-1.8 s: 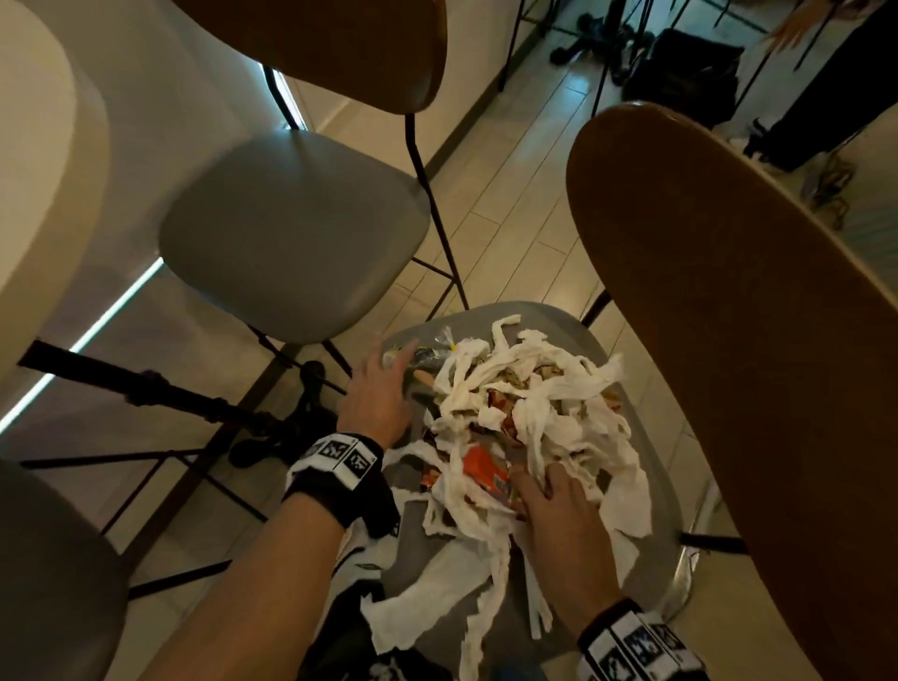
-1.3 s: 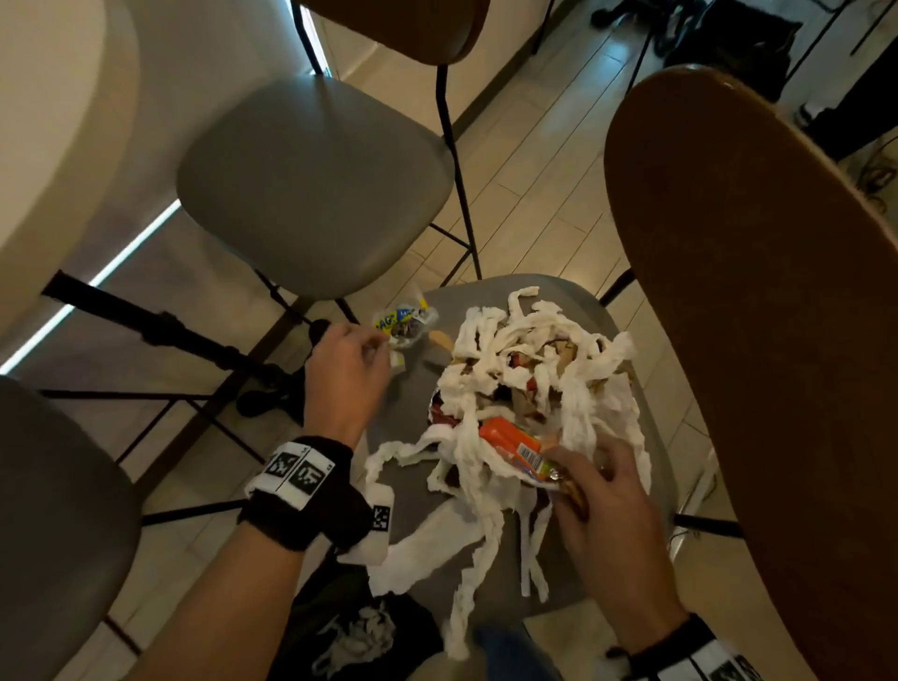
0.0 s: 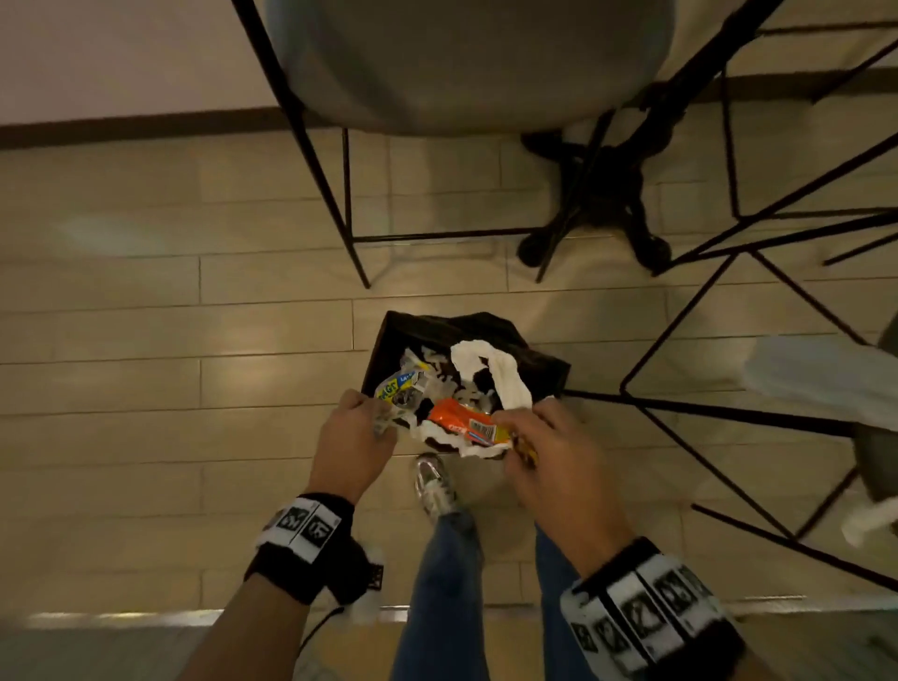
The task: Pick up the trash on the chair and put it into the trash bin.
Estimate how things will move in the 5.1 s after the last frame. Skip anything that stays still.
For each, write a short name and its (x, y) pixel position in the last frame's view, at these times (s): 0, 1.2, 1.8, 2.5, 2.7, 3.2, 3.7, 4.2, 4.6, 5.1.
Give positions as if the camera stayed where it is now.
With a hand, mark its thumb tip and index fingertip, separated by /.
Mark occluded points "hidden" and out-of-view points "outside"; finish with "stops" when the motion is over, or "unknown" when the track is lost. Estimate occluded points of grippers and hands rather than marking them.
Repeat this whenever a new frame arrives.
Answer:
orange snack wrapper: (470, 423) (616, 442) hidden hidden hidden hidden hidden hidden hidden hidden
left hand: (393, 432)/(391, 413) (631, 406)/(647, 366) outside outside outside outside outside outside outside outside
right hand: (505, 455)/(492, 422) (722, 461)/(716, 431) outside outside outside outside outside outside outside outside

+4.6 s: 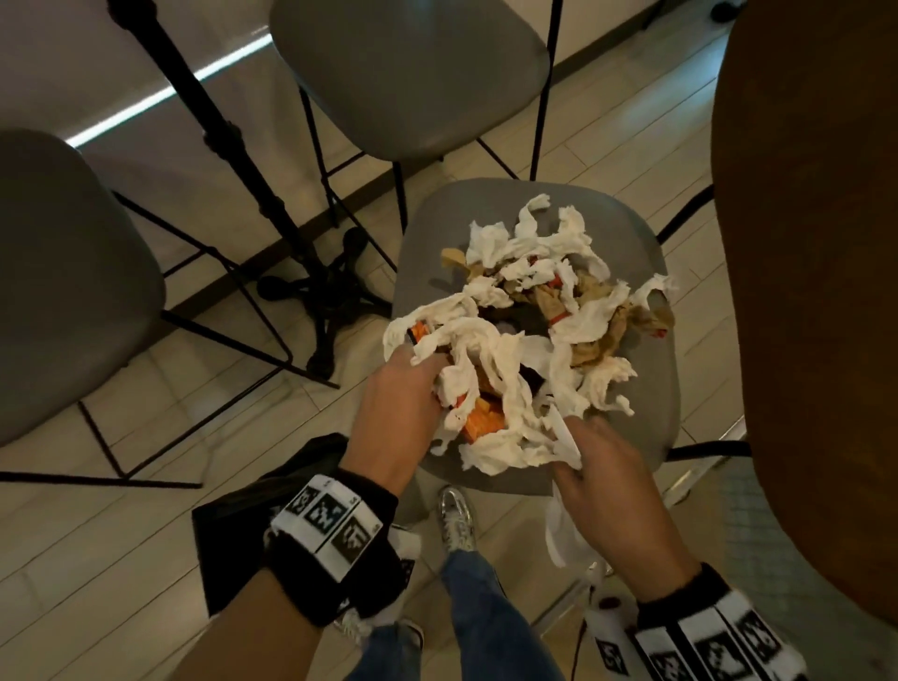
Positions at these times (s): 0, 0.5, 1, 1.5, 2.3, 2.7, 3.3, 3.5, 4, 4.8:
bunch of white tissue strips with orange wrappers: (484, 386) (362, 481) (148, 627) (272, 547) (317, 515) (304, 522) stops
left hand: (456, 386)/(454, 365) (305, 516)/(310, 483) outside (225, 591)/(227, 573) (308, 546)/(304, 525) (294, 568)/(302, 549) unknown
right hand: (557, 461)/(542, 432) (398, 562)/(388, 528) (160, 677)/(151, 652) (299, 558)/(291, 551) (328, 532)/(318, 518) (309, 531)/(308, 524) unknown

